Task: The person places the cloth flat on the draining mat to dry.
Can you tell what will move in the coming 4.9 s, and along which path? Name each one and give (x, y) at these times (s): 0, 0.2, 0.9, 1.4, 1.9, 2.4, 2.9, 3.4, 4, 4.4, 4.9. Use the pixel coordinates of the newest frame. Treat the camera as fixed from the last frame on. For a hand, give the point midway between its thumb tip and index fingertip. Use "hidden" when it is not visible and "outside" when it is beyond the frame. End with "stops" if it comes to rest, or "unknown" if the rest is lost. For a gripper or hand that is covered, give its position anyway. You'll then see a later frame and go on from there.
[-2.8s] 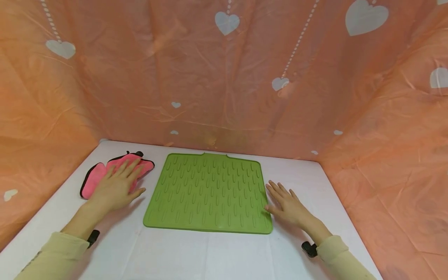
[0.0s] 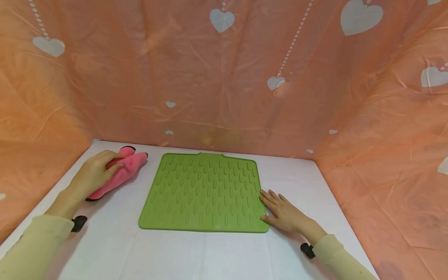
pink cloth with black trim: (119, 173) (122, 169) (159, 164) (192, 166) (211, 179) (211, 188) (210, 188) stops
left hand: (121, 163) (122, 156) (156, 148) (191, 152) (213, 163) (211, 170) (209, 174) (208, 171) (191, 172) (180, 189) (182, 201)
right hand: (258, 206) (258, 206) (258, 208) (256, 210) (256, 210) (256, 210) (256, 210) (254, 206) (227, 197) (216, 203) (212, 207)

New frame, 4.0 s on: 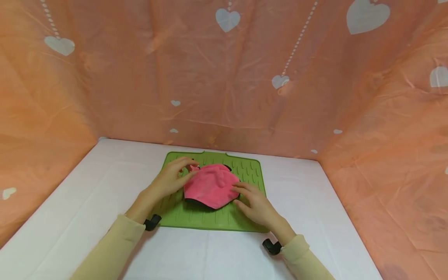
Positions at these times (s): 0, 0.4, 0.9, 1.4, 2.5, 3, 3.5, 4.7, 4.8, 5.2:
left hand: (195, 170) (184, 187) (186, 199) (188, 198) (198, 184) (209, 204) (203, 202) (181, 196) (180, 194) (173, 197)
right hand: (230, 196) (219, 201) (216, 205) (217, 208) (230, 189) (234, 204) (238, 192) (246, 198) (247, 197) (250, 201)

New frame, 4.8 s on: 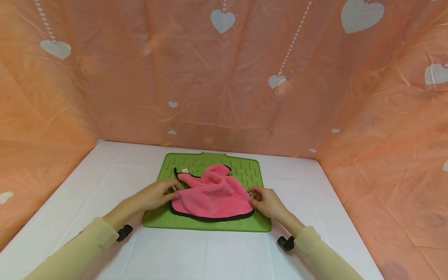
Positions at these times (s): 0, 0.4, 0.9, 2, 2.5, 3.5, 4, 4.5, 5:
pink cloth with black trim: (213, 194) (211, 195) (210, 197) (207, 200) (207, 201) (206, 201) (207, 200) (206, 199) (209, 191)
left hand: (178, 196) (171, 199) (170, 203) (164, 209) (165, 203) (178, 178) (179, 180) (176, 175) (177, 158)
right hand: (246, 197) (249, 201) (247, 208) (247, 213) (247, 210) (223, 173) (222, 169) (227, 169) (238, 157)

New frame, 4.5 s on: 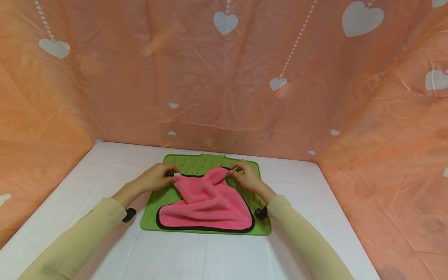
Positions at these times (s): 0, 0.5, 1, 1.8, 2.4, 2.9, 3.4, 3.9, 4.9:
pink cloth with black trim: (206, 201) (209, 194) stops
left hand: (175, 176) (176, 160) (182, 152) (181, 154) (177, 169) (179, 173) (179, 174) (179, 171) (177, 163)
right hand: (227, 171) (238, 159) (241, 158) (247, 166) (245, 176) (240, 176) (239, 174) (240, 171) (244, 170)

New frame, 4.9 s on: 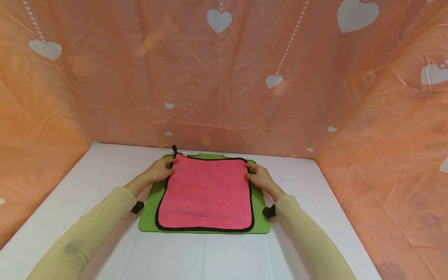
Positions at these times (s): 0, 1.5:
left hand: (174, 164) (188, 200)
right hand: (242, 169) (232, 200)

